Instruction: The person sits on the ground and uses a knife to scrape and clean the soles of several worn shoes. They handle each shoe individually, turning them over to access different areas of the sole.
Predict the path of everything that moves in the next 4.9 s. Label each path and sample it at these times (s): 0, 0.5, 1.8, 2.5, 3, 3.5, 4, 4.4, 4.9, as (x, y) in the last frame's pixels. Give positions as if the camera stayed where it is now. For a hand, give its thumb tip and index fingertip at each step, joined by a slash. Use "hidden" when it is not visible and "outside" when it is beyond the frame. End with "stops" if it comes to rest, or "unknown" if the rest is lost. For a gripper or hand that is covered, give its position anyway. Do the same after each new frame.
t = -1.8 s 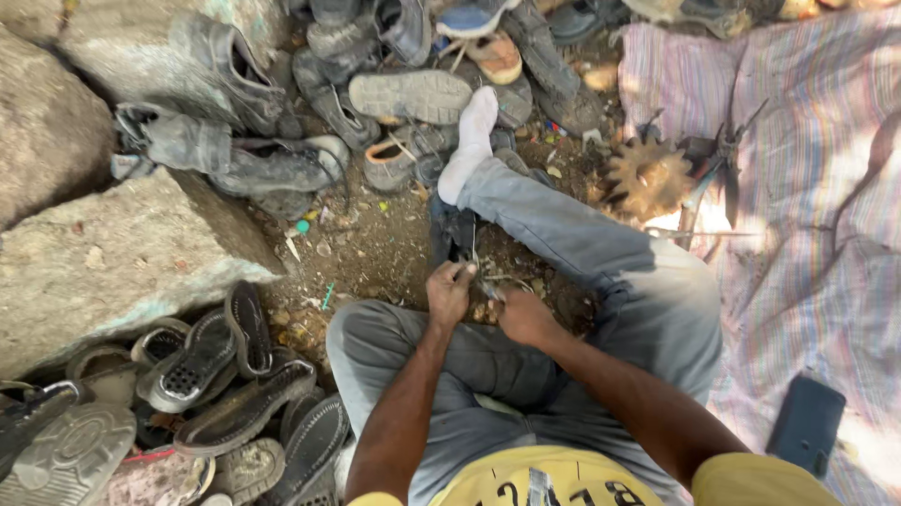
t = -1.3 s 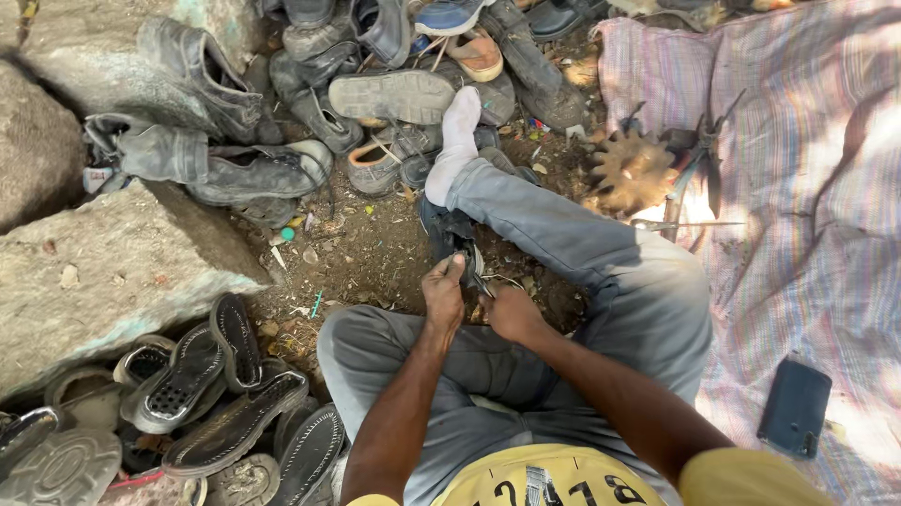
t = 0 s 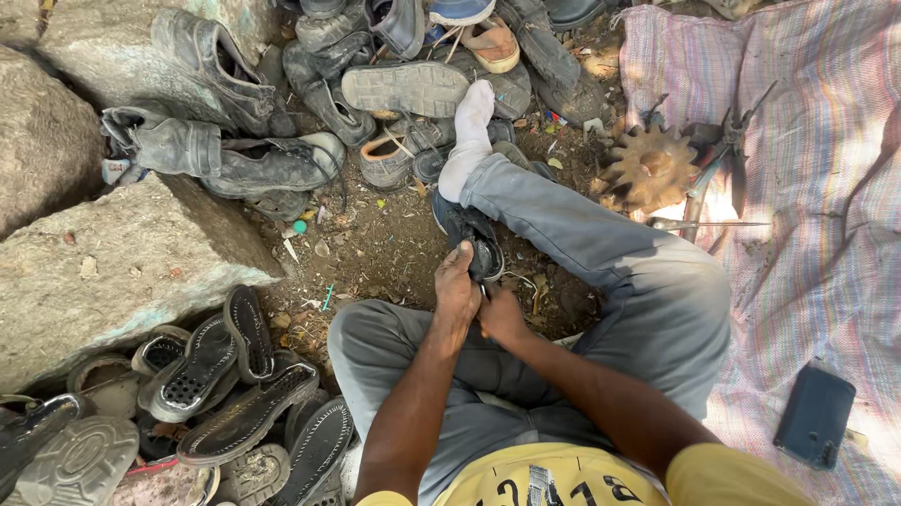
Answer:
knife: (486, 291) hidden (472, 241) (457, 238) (451, 256) (445, 273) (464, 293) (473, 276) (457, 251)
dark blue shoe (upper): (467, 236) (463, 222) (411, 252) (411, 246) (414, 245) (414, 245) (415, 241) (427, 227) (425, 224)
left hand: (465, 244)/(473, 240) (482, 226)/(489, 225) (452, 225)/(442, 221) (442, 220)/(442, 226) (426, 222)/(423, 217) (402, 221)/(400, 217) (414, 205)/(420, 208) (456, 239)/(432, 242) (441, 236)/(436, 251)
right hand: (476, 301)/(474, 305) (468, 295)/(465, 297) (478, 255)/(481, 245) (457, 249)/(464, 241) (449, 264)/(453, 256) (461, 304)/(460, 290) (462, 307)/(471, 297) (471, 294)/(480, 283) (454, 257)/(458, 245)

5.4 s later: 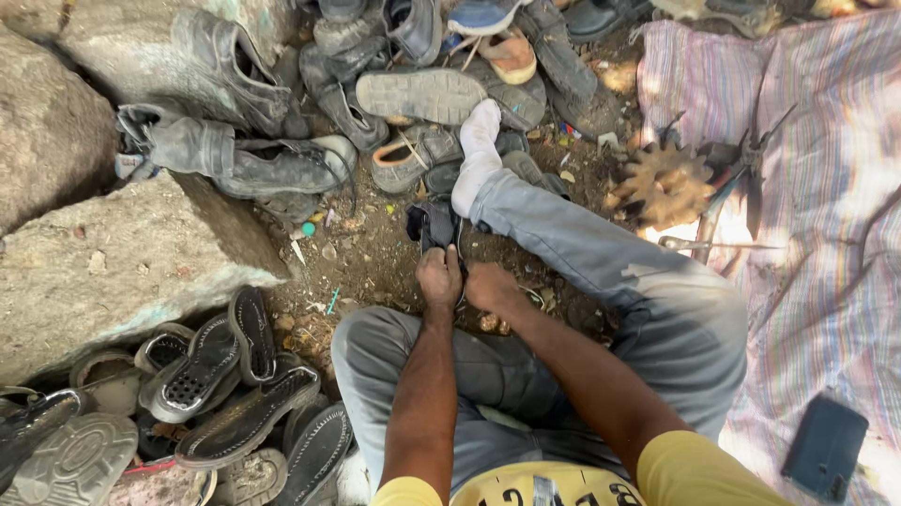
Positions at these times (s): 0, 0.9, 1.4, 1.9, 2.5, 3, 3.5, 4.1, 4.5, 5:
knife: (469, 277) (469, 303) (475, 313) (471, 322) (480, 325) (484, 304) (488, 287) (491, 290) (483, 289) (485, 276)
dark blue shoe (upper): (436, 236) (438, 246) (446, 253) (443, 249) (454, 254) (461, 249) (434, 259) (440, 270) stops
left hand: (450, 247)/(445, 262) (435, 239)/(437, 261) (436, 241)/(439, 263) (436, 240)/(441, 260) (433, 247)/(442, 244) (499, 273)/(439, 247) (463, 272)/(405, 259) (455, 239)/(423, 235) (445, 231)/(430, 231) (453, 240)/(445, 238)
right hand: (474, 286)/(477, 283) (466, 313)/(469, 318) (469, 324)/(470, 327) (467, 331)/(470, 329) (471, 336)/(473, 330) (479, 336)/(482, 325) (488, 313)/(500, 312) (486, 311)/(499, 298) (481, 314)/(488, 302) (487, 306)/(495, 286)

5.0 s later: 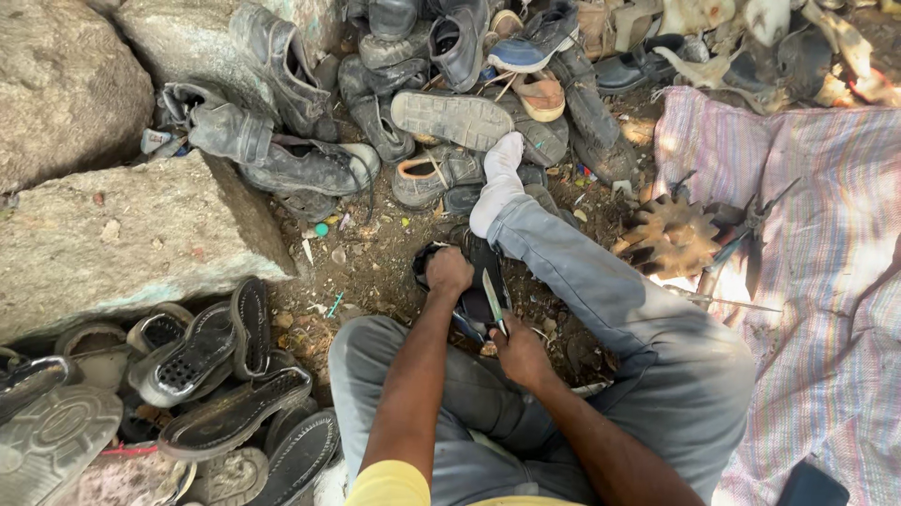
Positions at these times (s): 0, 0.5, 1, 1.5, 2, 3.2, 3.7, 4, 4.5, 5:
knife: (494, 302) (491, 262) (465, 236) (462, 235) hidden (469, 291) (470, 305) (495, 306) (534, 308) (497, 315)
dark blue shoe (upper): (450, 291) (440, 277) (441, 276) (437, 278) (434, 279) (411, 304) (420, 310) (433, 316) (428, 315) (445, 265)
left hand: (463, 264)/(455, 260) (463, 261)/(449, 245) (458, 239)/(448, 245) (451, 243)/(445, 247) (450, 242)/(443, 244) (436, 306)/(438, 303) (450, 332)/(449, 331) (454, 348)/(453, 345) (439, 330)/(435, 323) (479, 305)/(463, 258)
right hand: (493, 331)/(501, 313) (499, 283)/(501, 263) (472, 254)/(473, 236) (469, 265)/(470, 242) (469, 285)/(466, 257) (483, 321)/(474, 284) (484, 326)/(468, 294) (504, 343)/(485, 309) (542, 339)/(547, 328) (503, 329)/(500, 306)

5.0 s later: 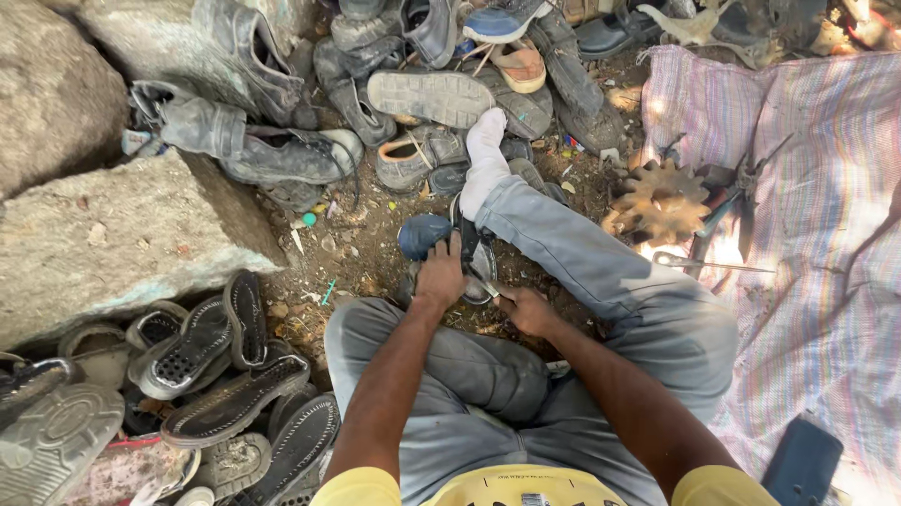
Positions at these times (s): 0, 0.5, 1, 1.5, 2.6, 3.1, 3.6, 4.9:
knife: (489, 288) (498, 288) (507, 288) (503, 284) (470, 251) (476, 270) (482, 264) (492, 242)
dark blue shoe (upper): (434, 242) (371, 210) hidden hidden hidden hidden hidden hidden
worn shoe with grey-beige sole: (431, 98) (431, 98) (431, 98) (431, 98) (431, 98) (431, 98) (424, 100) (443, 220)
left hand: (470, 280)/(451, 233) (387, 217)/(362, 207) (705, 240)/(711, 231) (466, 264)/(463, 272) (355, 213)/(368, 214) (428, 130)/(420, 106) (446, 100)/(446, 88) (459, 226)/(452, 212)
right hand: (495, 301)/(491, 279) (497, 315)/(503, 316) (505, 311)/(502, 309) (505, 298)/(503, 278) (474, 273)/(478, 250) (484, 293)/(493, 267) (488, 286)/(494, 260) (503, 264)/(503, 250)

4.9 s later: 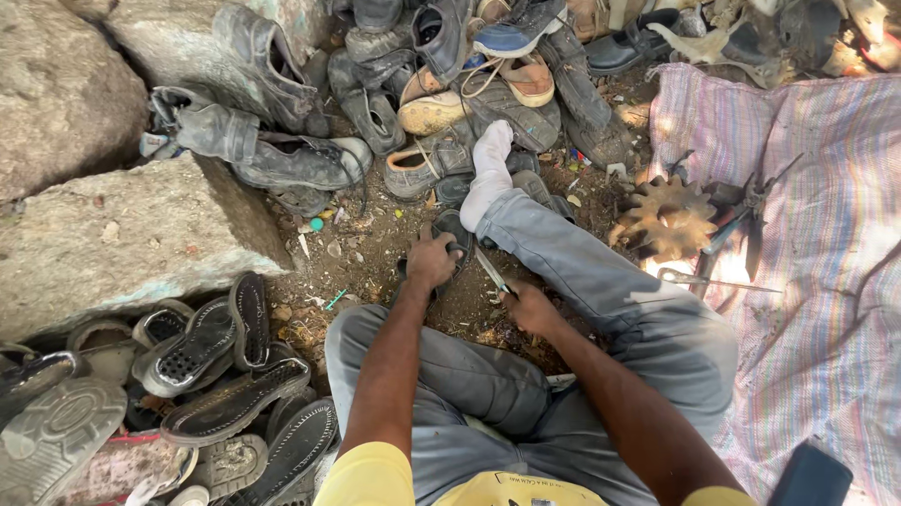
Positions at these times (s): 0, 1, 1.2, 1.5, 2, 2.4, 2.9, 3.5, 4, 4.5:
knife: (493, 273) (479, 264) (484, 280) (475, 274) (471, 290) (470, 301) (461, 316) (477, 278) (463, 237) (463, 245)
worn shoe with grey-beige sole: (445, 246) (455, 258) (454, 258) (456, 256) (455, 254) (458, 259) (458, 259) (455, 278) stops
left hand: (460, 255)/(454, 241) (455, 246)/(455, 243) (453, 243)/(455, 241) (453, 243)/(454, 241) (468, 267)/(449, 232) (464, 246)/(445, 234) (463, 238)/(445, 230) (445, 230)/(431, 237) (436, 226)/(425, 229) (433, 230)/(422, 231)
right hand: (502, 296)/(503, 281) (485, 283)/(486, 272) (488, 296)/(493, 282) (475, 291)/(479, 277) (472, 299)/(475, 286) (475, 315)/(477, 302) (470, 329)/(469, 318) (487, 301)/(489, 283) (474, 266)/(469, 235) (487, 287)/(475, 246)

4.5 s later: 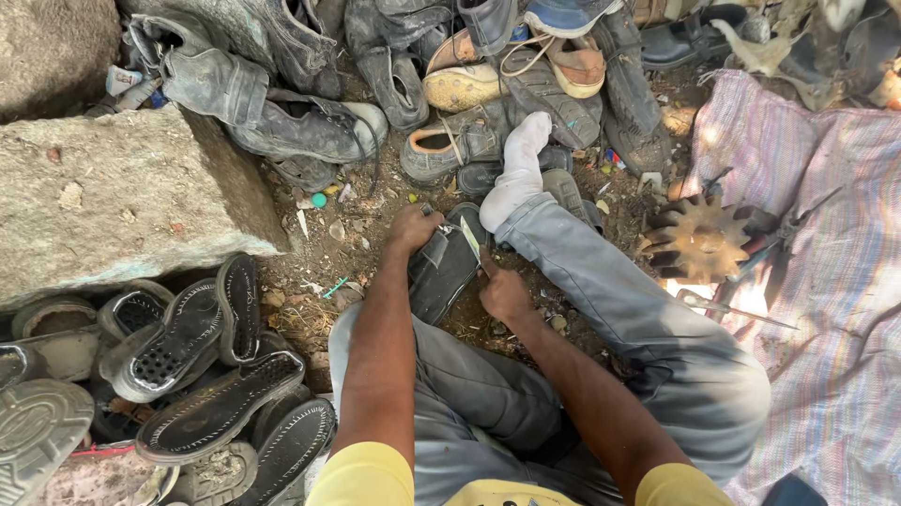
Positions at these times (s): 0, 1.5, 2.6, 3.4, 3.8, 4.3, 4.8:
knife: (472, 240) hidden (449, 203) (446, 251) (447, 275) (436, 281) (505, 256)
worn shoe with grey-beige sole: (446, 264) (441, 265) (442, 256) (454, 252) (451, 255) (447, 245) (451, 256)
left hand: (439, 218)/(424, 215) (439, 213)/(421, 206) (420, 199)/(410, 197) (410, 199)/(397, 200) (405, 199)/(398, 203) (388, 195)/(381, 203) (380, 185)/(380, 181)
right hand: (491, 289)/(484, 244) (481, 282)/(479, 238) (457, 229)/(456, 205) (458, 277)/(454, 249) (458, 302)/(457, 274) (452, 302)/(438, 275) (491, 283)/(503, 256)

